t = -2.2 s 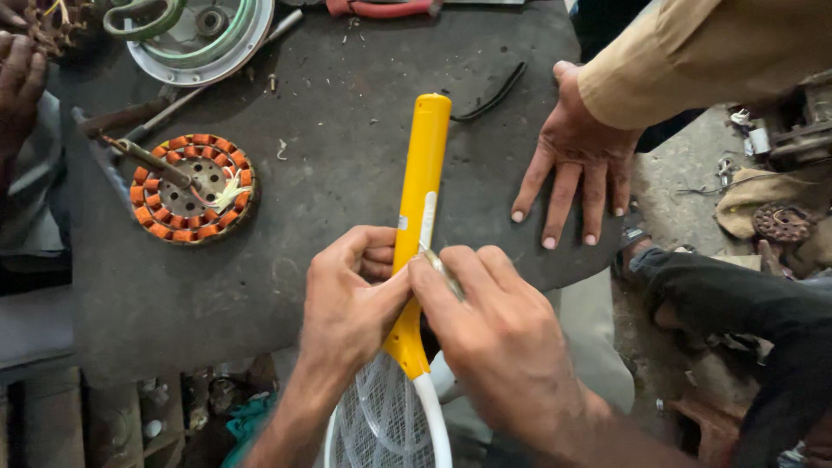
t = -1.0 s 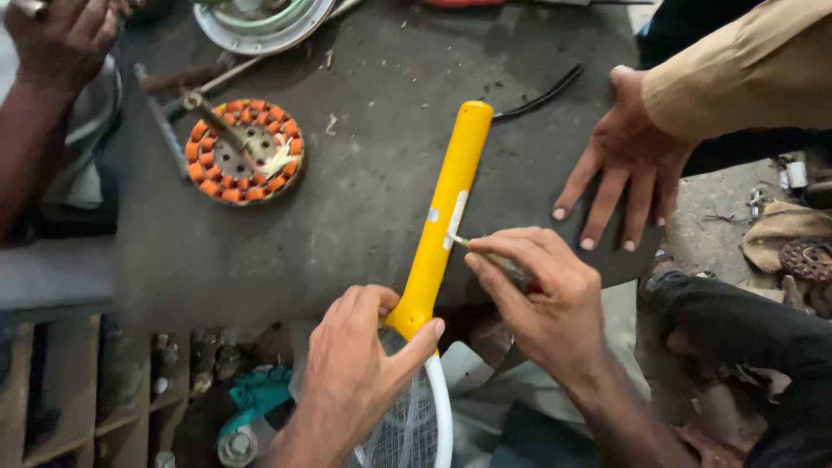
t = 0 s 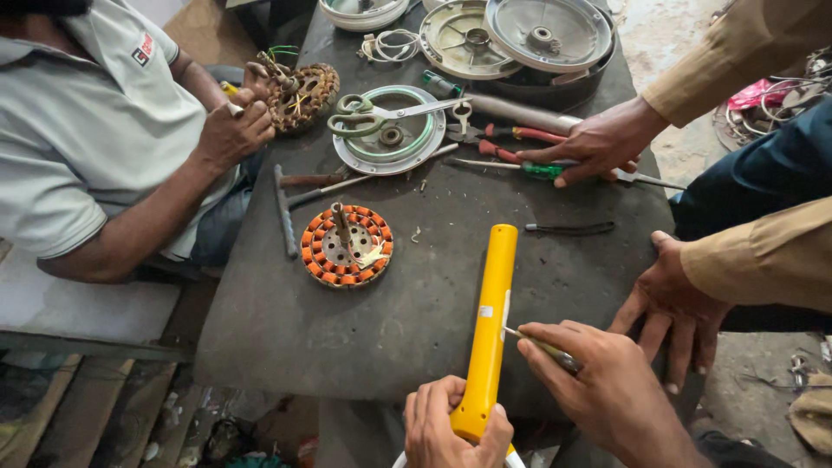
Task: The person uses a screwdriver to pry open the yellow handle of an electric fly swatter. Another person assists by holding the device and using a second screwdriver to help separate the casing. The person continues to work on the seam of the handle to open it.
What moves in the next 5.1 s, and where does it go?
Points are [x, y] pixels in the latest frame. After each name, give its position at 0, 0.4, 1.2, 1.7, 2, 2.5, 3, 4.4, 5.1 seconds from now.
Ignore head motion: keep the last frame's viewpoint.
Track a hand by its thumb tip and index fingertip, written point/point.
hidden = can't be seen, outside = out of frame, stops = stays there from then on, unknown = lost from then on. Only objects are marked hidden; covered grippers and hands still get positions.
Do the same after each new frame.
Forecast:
yellow electric fly swatter: [478, 393] [477, 395] [464, 379] [468, 377] [469, 373] [480, 373] [485, 376] [491, 369] [487, 368]
red and clear tester screwdriver: [555, 352] [525, 346] [513, 341] [532, 344] [530, 341] [550, 338] [555, 343] [575, 350] [570, 344]
left hand: [494, 414]/[463, 394] [494, 414]/[464, 393] [481, 369]/[456, 362] [489, 352]/[465, 344] [494, 351]/[481, 342] [505, 357]/[496, 349] [499, 351]/[499, 353] [509, 338]/[498, 331] [504, 337]/[491, 328]
right hand: [520, 351]/[523, 326] [508, 353]/[510, 331] [496, 346]/[496, 328] [505, 343]/[501, 322] [502, 344]/[496, 321] [520, 343]/[513, 322] [523, 344]/[520, 324] [547, 357]/[547, 331] [539, 343]/[546, 321]

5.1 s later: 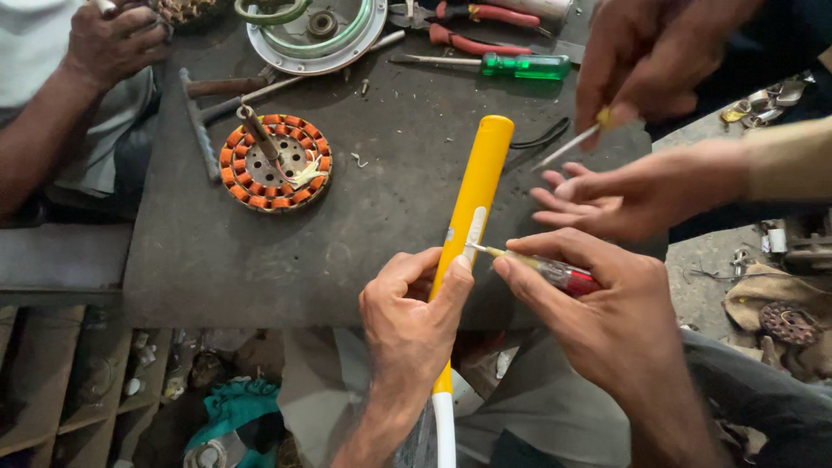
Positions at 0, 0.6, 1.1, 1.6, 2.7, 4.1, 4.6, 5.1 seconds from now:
red and clear tester screwdriver: [541, 266] [535, 276] [539, 276] [593, 288] [537, 271] [478, 267] [479, 267] [472, 266]
right hand: [505, 266]/[514, 240] [504, 279]/[514, 253] [515, 281]/[519, 265] [570, 286]/[584, 265] [507, 276]/[516, 265] [486, 303]/[486, 292] [481, 301]/[485, 288] [477, 298]/[483, 291]

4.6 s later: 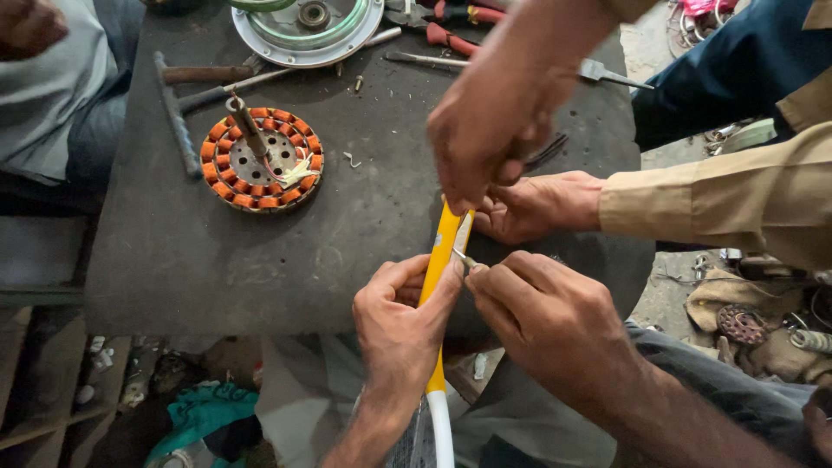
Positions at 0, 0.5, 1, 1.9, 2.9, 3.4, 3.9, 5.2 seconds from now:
yellow electric fly swatter: [430, 299] [430, 300] [431, 301] [425, 299] [428, 296] [447, 265] [459, 237] [429, 280]
red and clear tester screwdriver: [476, 266] [469, 265] [473, 265] [505, 271] [497, 267] hidden hidden [568, 214]
left hand: [457, 267]/[442, 259] [455, 266]/[441, 258] [455, 264]/[443, 258] [454, 261]/[440, 252] [456, 259]/[442, 247] [454, 270]/[438, 267] [438, 281]/[442, 280] [452, 252]/[440, 243]
right hand: [478, 301]/[483, 288] [473, 298]/[480, 291] [474, 294]/[482, 284] [472, 272]/[486, 255] [464, 270]/[473, 253] [430, 280]/[435, 275] [409, 283]/[415, 271] [535, 207]/[528, 205]

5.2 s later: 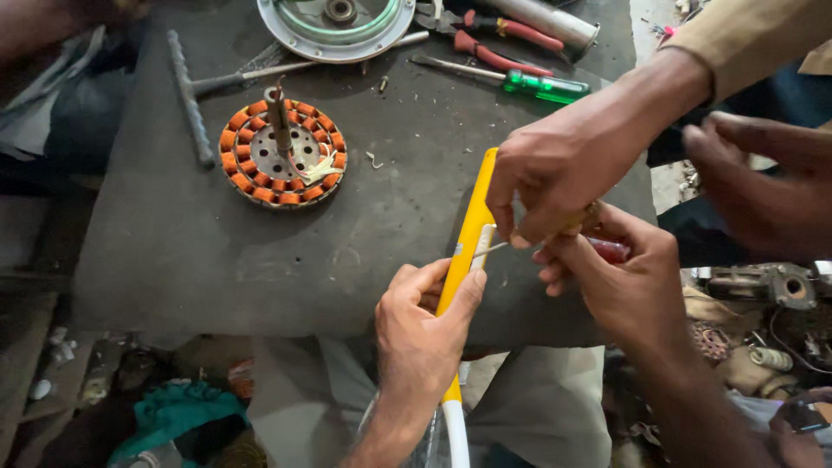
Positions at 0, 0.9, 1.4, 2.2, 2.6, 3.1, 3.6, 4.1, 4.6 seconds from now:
yellow electric fly swatter: [450, 302] [450, 311] [452, 305] [451, 306] [454, 301] [456, 295] [448, 317] stops
red and clear tester screwdriver: [591, 247] [556, 231] [570, 230] [533, 238] [547, 237] [509, 235] [502, 239] [510, 243] [571, 209]
left hand: [478, 275]/[461, 264] [482, 278]/[465, 266] [483, 276]/[465, 266] [480, 274]/[463, 266] [481, 276]/[463, 266] [475, 286]/[451, 281] [504, 174]/[474, 156] [508, 180]/[489, 167] [506, 177]/[489, 170]
right hand: [559, 237]/[550, 234] [529, 239]/[532, 221] [544, 223]/[540, 230] [534, 279]/[520, 231] [530, 260]/[515, 226] [547, 275]/[517, 256] [552, 248]/[524, 263] [553, 247]/[527, 256] [560, 211]/[552, 199]

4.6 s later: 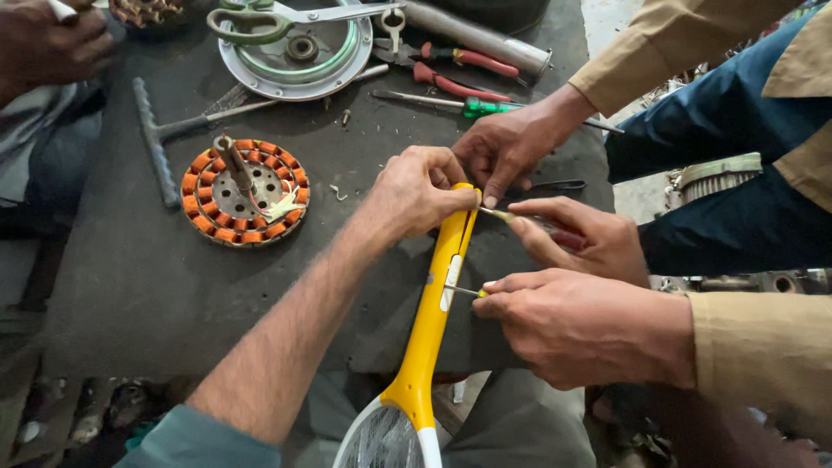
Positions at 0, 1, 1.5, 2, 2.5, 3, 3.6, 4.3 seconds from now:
yellow electric fly swatter: [424, 341] [419, 343] [415, 342] [407, 349] [407, 351] [408, 350] [414, 348] [431, 354]
red and clear tester screwdriver: [536, 227] [514, 244] [510, 239] [512, 222] [514, 215] [512, 264] [544, 264] [537, 257]
right hand: [524, 230]/[518, 217] [493, 243]/[481, 225] [491, 232]/[479, 216] [460, 208]/[459, 197] [460, 198]/[466, 194] [505, 261]/[501, 256] [535, 274]/[523, 244] [517, 257]/[515, 243]

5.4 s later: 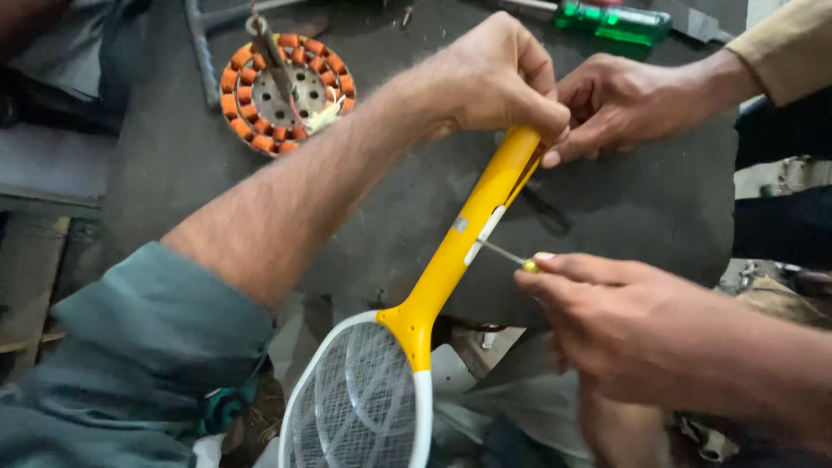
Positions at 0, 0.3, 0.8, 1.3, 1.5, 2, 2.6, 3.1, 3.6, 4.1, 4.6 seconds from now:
yellow electric fly swatter: [428, 296] [426, 296] [422, 298] [425, 301] [426, 297] [424, 298] [430, 295] [442, 287] [450, 285] [444, 291] [429, 295]
red and clear tester screwdriver: [536, 311] [521, 334] [516, 325] [533, 220] [535, 212] [568, 158] [617, 179] [556, 279] [565, 272] [574, 260] [571, 255]
right hand: [575, 248]/[530, 257] [662, 328]/[621, 303] [568, 213]/[538, 244] [598, 244]/[552, 241] [551, 170]/[515, 200] [555, 132]/[535, 148] [594, 269]/[583, 246] [541, 275]/[540, 247] [551, 263]/[551, 244] [549, 255]/[538, 238] [558, 260]/[528, 242]

